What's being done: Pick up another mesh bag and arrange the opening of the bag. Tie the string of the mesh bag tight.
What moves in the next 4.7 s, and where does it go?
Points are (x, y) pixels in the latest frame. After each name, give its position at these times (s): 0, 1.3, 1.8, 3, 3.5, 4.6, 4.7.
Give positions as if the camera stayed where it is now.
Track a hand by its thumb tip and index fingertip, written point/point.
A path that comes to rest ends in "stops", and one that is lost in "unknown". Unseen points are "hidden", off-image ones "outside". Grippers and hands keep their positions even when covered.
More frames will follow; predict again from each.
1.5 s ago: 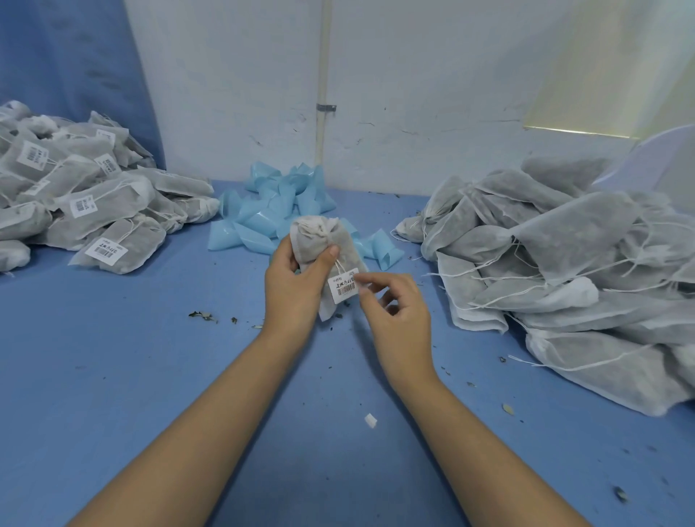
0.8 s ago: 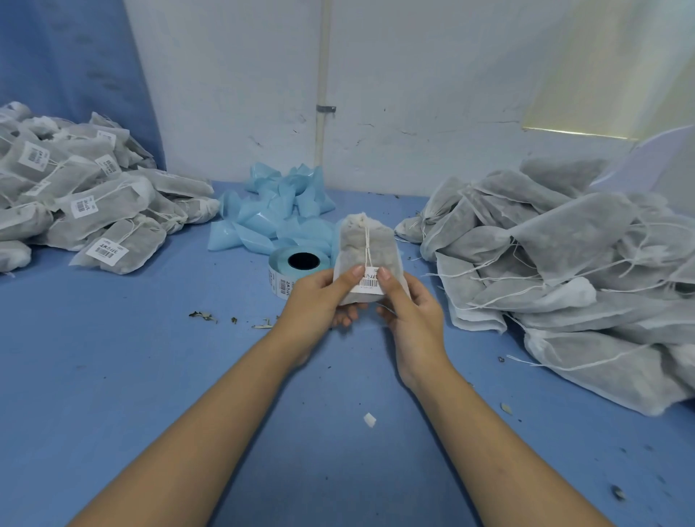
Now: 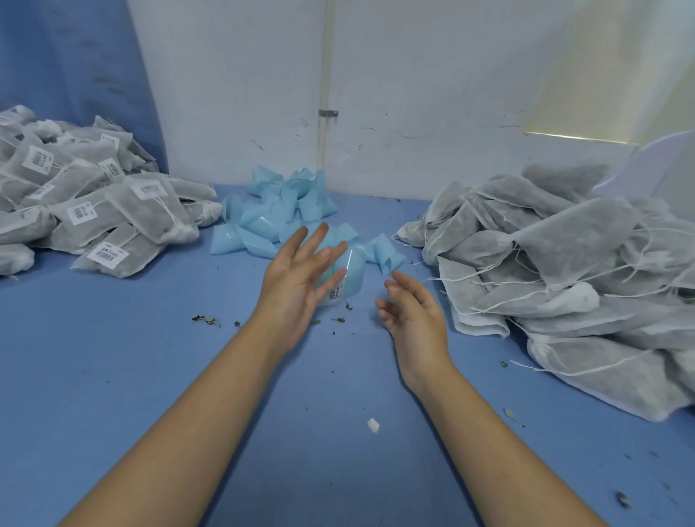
open-ended white mesh bag: (471, 300) (369, 271) (357, 258) (362, 269) (368, 270) (376, 248) (376, 250)
left hand: (328, 248)/(308, 225) (340, 270)/(342, 289) (314, 261)/(326, 259) (335, 264)/(344, 262) (325, 263)/(344, 289) (377, 281)/(375, 275) (375, 276)/(374, 275)
right hand: (388, 288)/(391, 273) (351, 322)/(331, 277) (392, 301)/(412, 251) (370, 290)/(371, 277) (396, 281)/(387, 285) (387, 285)/(402, 283) (390, 281)/(403, 281)

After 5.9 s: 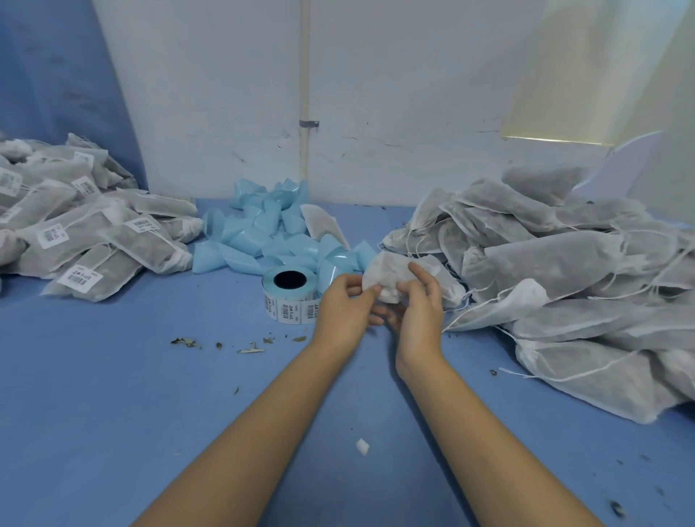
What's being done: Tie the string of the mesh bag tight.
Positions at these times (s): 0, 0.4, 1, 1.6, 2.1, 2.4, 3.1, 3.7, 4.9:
white mesh bag: (393, 275) (372, 289) (377, 278) (391, 279) (385, 277) (376, 276) (369, 273) (370, 297) (374, 284)
left hand: (375, 285)/(370, 282) (369, 292)/(356, 326) (353, 321)/(374, 297) (369, 308)/(378, 293) (362, 306)/(359, 314) (369, 304)/(367, 312) (364, 298)/(375, 302) (353, 289)/(359, 304) (359, 288)/(366, 296)
right hand: (400, 287)/(405, 262) (383, 285)/(402, 289) (361, 307)/(357, 310) (391, 293)/(383, 290) (401, 293)/(395, 309) (389, 306)/(382, 311) (375, 299)/(372, 262) (366, 296)/(362, 289) (374, 296)/(365, 293)

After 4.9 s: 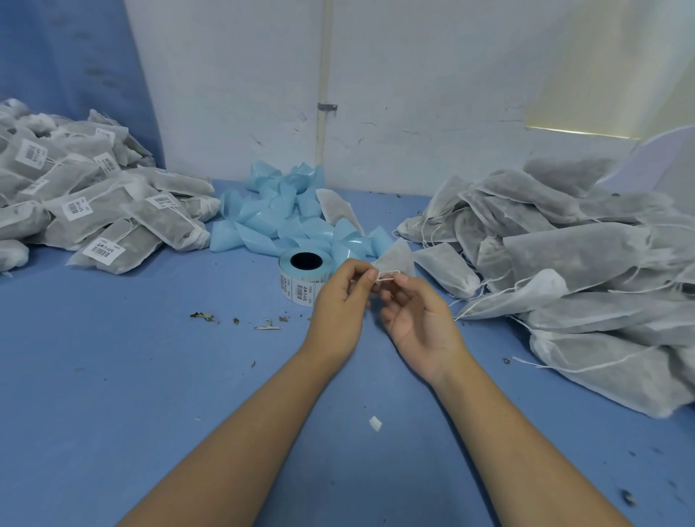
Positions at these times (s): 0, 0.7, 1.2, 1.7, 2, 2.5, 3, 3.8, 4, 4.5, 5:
white mesh bag: (393, 266) (390, 269) (372, 267) (360, 263) (362, 251) (361, 260) (352, 263) (317, 302) (319, 301) (321, 305) (328, 313)
left hand: (376, 271)/(383, 279) (368, 268)/(373, 276) (374, 287)/(374, 277) (341, 245)/(344, 244) (323, 232)/(319, 241) (345, 248)/(360, 240) (369, 258)/(334, 238) (308, 301)/(329, 275) (306, 294)/(326, 277) (310, 301)/(324, 294) (321, 316)/(346, 293)
right hand: (392, 279)/(382, 276) (400, 276)/(403, 275) (400, 272)/(403, 278) (399, 272)/(398, 273) (371, 285)/(376, 283) (375, 281)/(376, 282) (371, 282)/(373, 287) (346, 309)/(333, 288) (344, 314)/(336, 263) (384, 284)/(377, 281) (359, 292)/(359, 268)

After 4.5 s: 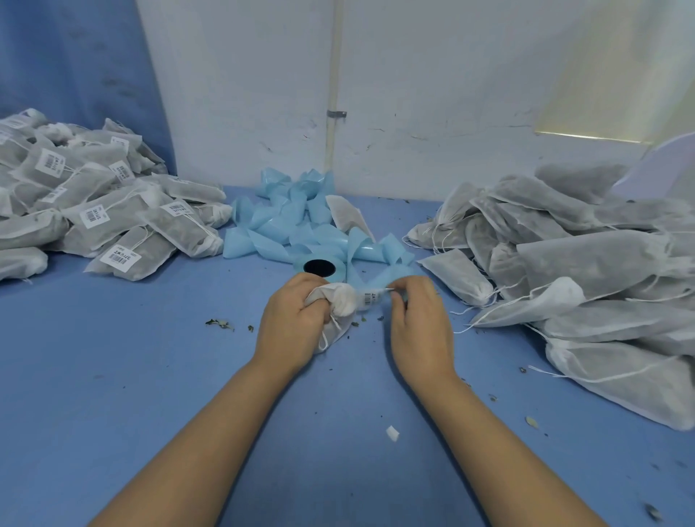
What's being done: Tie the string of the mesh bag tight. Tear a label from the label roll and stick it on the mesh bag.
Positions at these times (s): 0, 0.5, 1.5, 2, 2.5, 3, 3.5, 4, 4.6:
white mesh bag: (336, 313) (343, 321) (339, 313) (325, 294) (318, 261) (328, 258) (346, 268) (372, 261) (145, 174)
white barcode label: (372, 297) (383, 291) (404, 281) (395, 276) (364, 273) (349, 288) (352, 298) (372, 285) hidden
left hand: (325, 309)/(339, 301) (336, 324)/(360, 301) (333, 316)/(351, 294) (324, 296)/(333, 280) (328, 260)/(315, 236) (337, 255)/(325, 231) (354, 257)/(352, 261) (365, 273)/(369, 279) (306, 231)/(263, 221)
right hand: (398, 291)/(390, 289) (372, 299)/(372, 275) (421, 282)/(416, 278) (400, 291)/(405, 276) (361, 282)/(356, 281) (344, 292)/(336, 295) (347, 293)/(350, 285) (384, 275)/(385, 280) (387, 284)/(390, 275)

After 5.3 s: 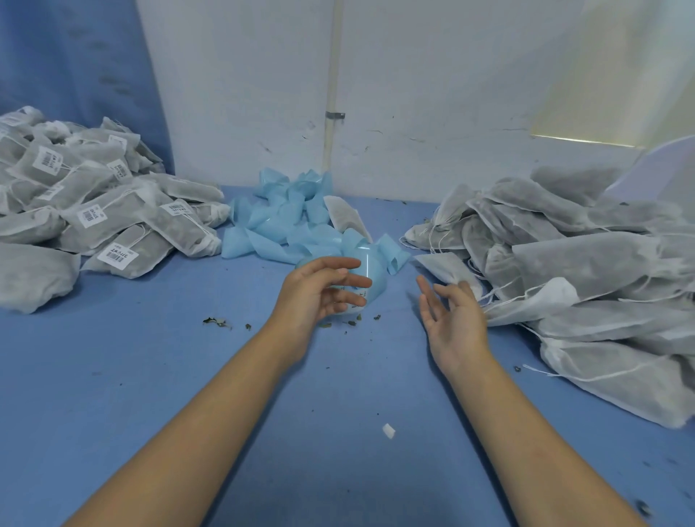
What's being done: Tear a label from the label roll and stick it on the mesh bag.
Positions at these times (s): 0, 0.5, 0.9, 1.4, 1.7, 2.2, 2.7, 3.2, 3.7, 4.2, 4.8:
white mesh bag: (451, 273) (359, 231) (346, 255) (430, 262) (409, 272) (409, 280) (407, 273) (401, 275) (399, 272) (400, 286) (399, 287)
left hand: (344, 274)/(360, 265) (342, 256)/(350, 259) (350, 252)/(347, 253) (378, 294)/(388, 290) (367, 294)/(378, 299) (371, 312)/(390, 292) (374, 303)/(378, 304) (384, 311)/(394, 301) (379, 304)/(391, 304) (376, 293)/(382, 306) (367, 286)/(374, 297)
right hand: (431, 288)/(453, 265) (407, 268)/(393, 249) (363, 293)/(378, 270) (411, 280)/(406, 280) (392, 286)/(383, 294) (380, 299)/(377, 302) (404, 289)/(399, 288) (399, 306)/(391, 304) (389, 302)/(380, 280) (395, 294)/(396, 285) (372, 305)/(368, 304)

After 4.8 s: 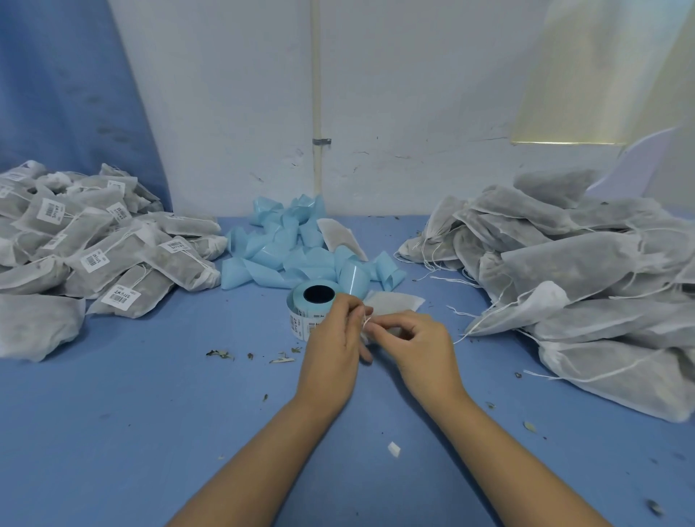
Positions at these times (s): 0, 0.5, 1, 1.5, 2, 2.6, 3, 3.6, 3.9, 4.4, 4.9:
white mesh bag: (391, 305) (391, 304) (387, 306) (382, 308) (383, 310) (390, 309) (367, 293) (368, 294) (338, 295) (336, 336) (339, 341)
left hand: (361, 306)/(369, 316) (367, 311)/(377, 320) (373, 312)/(382, 324) (372, 316)/(379, 324) (369, 317)/(375, 324) (372, 333)/(376, 320) (338, 294)/(344, 282) (390, 317)/(356, 278) (341, 290)/(329, 279) (325, 323)/(344, 313) (327, 341)/(347, 332)
right hand: (369, 324)/(364, 324) (377, 320)/(380, 326) (394, 313)/(386, 320) (399, 310)/(396, 308) (401, 308)/(402, 308) (402, 303)/(409, 314) (387, 314)/(397, 312) (387, 310)/(391, 312) (366, 332)/(377, 315) (360, 322)/(359, 317) (384, 318)/(378, 296)

